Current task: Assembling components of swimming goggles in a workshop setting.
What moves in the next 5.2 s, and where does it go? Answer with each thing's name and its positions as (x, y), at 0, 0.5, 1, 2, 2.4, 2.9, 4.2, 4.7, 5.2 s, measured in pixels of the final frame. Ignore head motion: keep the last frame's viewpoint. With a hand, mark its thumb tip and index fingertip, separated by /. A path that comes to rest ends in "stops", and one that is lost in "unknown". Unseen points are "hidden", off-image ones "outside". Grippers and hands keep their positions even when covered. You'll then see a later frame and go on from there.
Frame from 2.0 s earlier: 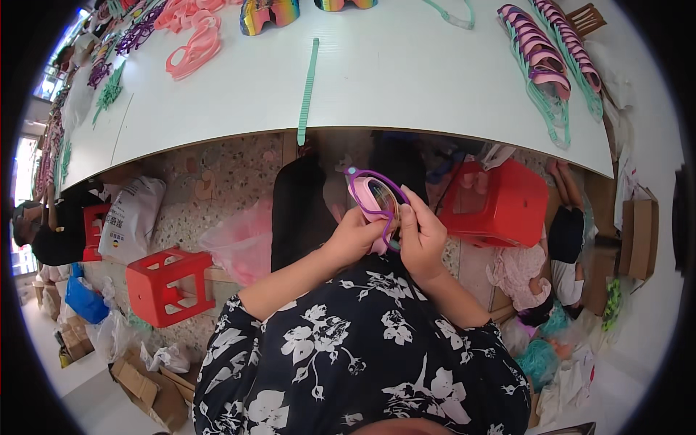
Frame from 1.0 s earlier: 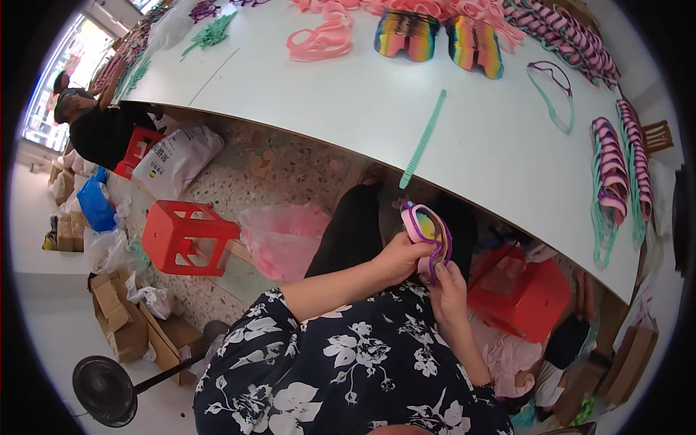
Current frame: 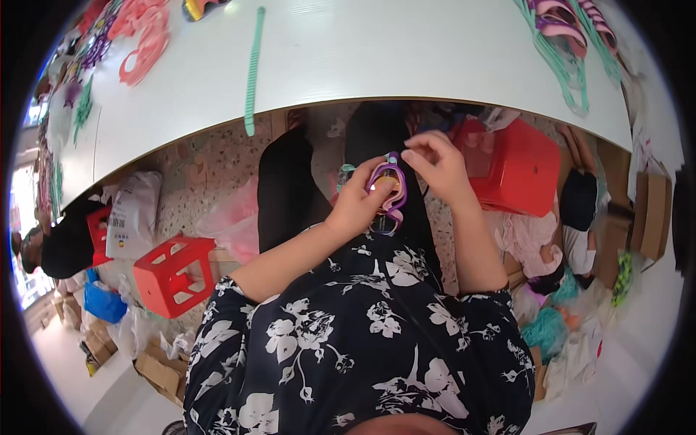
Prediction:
purple and pink goggles with rainbow lens and green strap: (388, 194) (397, 200) (398, 198) (399, 198) (397, 195) (392, 194) (390, 155) (397, 181) (403, 189)
left hand: (392, 184)/(385, 161) (395, 197)/(397, 172) (388, 191)/(386, 171) (387, 186)/(386, 186) (389, 182)/(388, 182) (381, 203)/(369, 203) (357, 151)/(347, 143) (380, 159)/(377, 153) (400, 173)/(397, 162)
right hand: (405, 156)/(409, 147) (411, 199)/(417, 190) (406, 194)/(404, 178) (410, 186)/(411, 182) (408, 174)/(408, 174) (397, 203)/(408, 187) (403, 184)/(417, 145) (395, 198)/(409, 167) (418, 165)/(418, 164)

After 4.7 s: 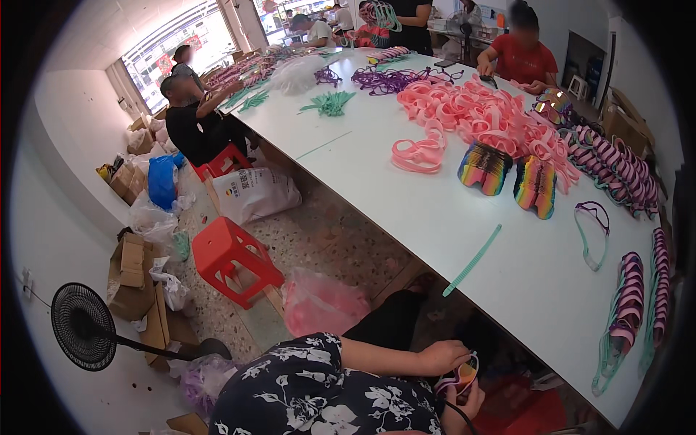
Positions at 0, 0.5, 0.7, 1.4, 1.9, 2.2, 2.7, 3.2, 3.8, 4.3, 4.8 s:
purple and pink goggles with rainbow lens and green strap: (461, 380) (462, 387) (461, 388) (457, 395) (461, 384) (457, 385) (454, 382) (449, 378) (448, 373) (445, 379) (440, 391)
left hand: (466, 360)/(466, 355) (472, 376)/(474, 369) (476, 376)/(474, 370) (468, 391)/(464, 387) (472, 373)/(463, 367) (451, 380)/(448, 375) (449, 377)/(445, 374) (435, 379)/(457, 361) (443, 373)/(449, 356) (439, 383)/(445, 363) (432, 395)/(446, 374)
right hand: (451, 388)/(474, 377) (482, 379)/(482, 378) (482, 384)/(483, 381) (467, 393)/(468, 385) (466, 384)/(478, 375) (452, 393)/(472, 383) (451, 385)/(470, 373) (444, 376)/(452, 357) (445, 391)/(458, 385) (444, 394)/(456, 387) (435, 401)/(451, 385)

